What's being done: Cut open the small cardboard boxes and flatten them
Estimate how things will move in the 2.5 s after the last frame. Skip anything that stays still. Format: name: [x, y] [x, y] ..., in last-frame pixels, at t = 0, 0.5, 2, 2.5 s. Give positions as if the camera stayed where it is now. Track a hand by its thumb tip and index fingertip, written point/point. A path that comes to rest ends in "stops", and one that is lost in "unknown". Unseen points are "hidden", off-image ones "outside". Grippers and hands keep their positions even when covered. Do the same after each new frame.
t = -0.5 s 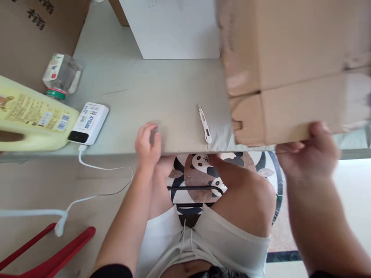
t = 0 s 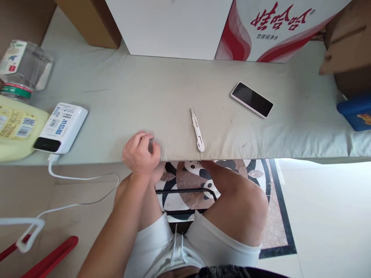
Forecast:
flattened brown cardboard box: [323, 58] [342, 44] hidden hidden
left hand: [153, 144]/[154, 139] [153, 145]/[154, 139] [121, 129]/[122, 125] [100, 129]/[103, 130]

